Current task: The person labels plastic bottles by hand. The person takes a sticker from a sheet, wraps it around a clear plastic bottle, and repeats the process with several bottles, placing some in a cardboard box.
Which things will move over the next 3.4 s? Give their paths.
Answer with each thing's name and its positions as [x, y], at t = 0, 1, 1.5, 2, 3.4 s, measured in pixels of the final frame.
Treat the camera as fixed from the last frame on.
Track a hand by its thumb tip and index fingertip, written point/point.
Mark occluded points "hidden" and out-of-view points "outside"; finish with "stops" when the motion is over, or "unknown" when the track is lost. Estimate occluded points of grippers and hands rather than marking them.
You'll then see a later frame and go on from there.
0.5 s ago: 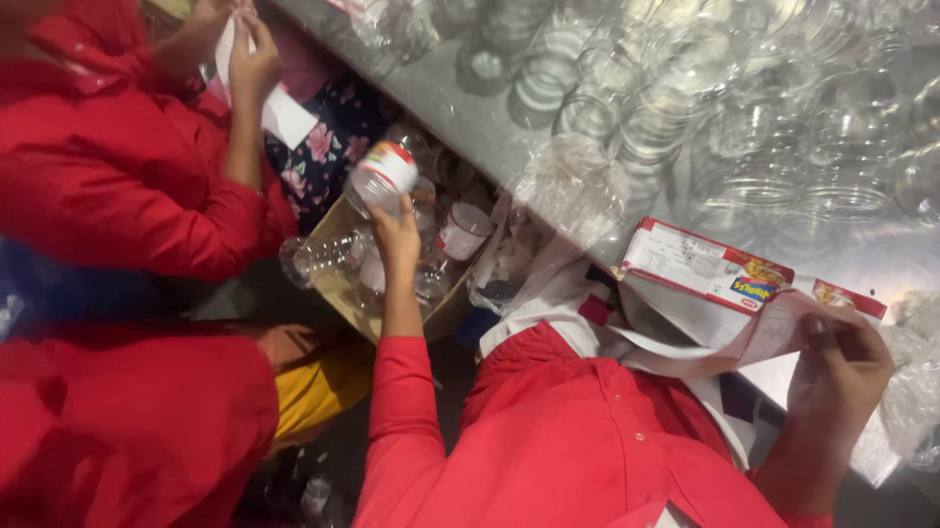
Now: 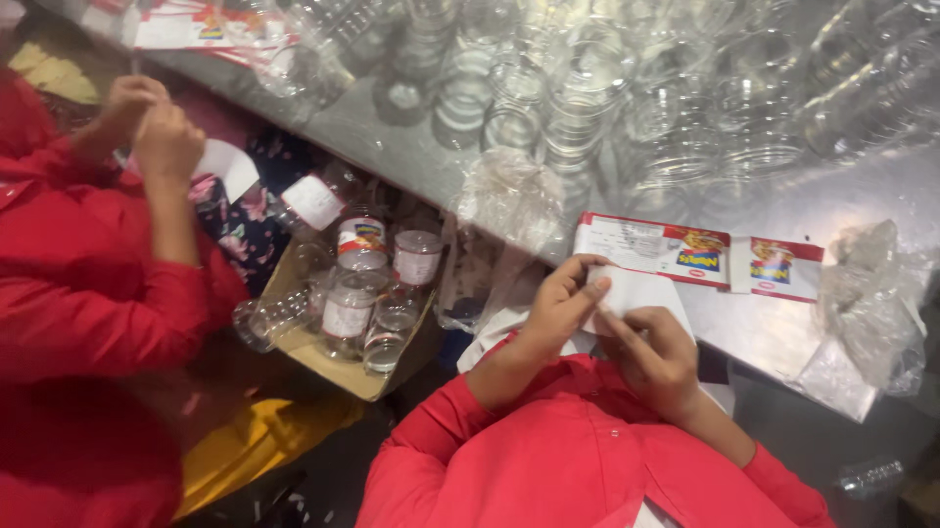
sticker label with white backing: [640, 299] [647, 321] [634, 345] [644, 352] [639, 354]
left hand: [606, 282]/[614, 267] [566, 272]/[576, 273] [601, 296]/[612, 303] [639, 317]/[644, 306] [612, 308]/[611, 280]
right hand: [607, 326]/[602, 308] [673, 316]/[667, 309] [652, 347]/[649, 334] [654, 340]/[648, 323] [634, 326]/[635, 302]

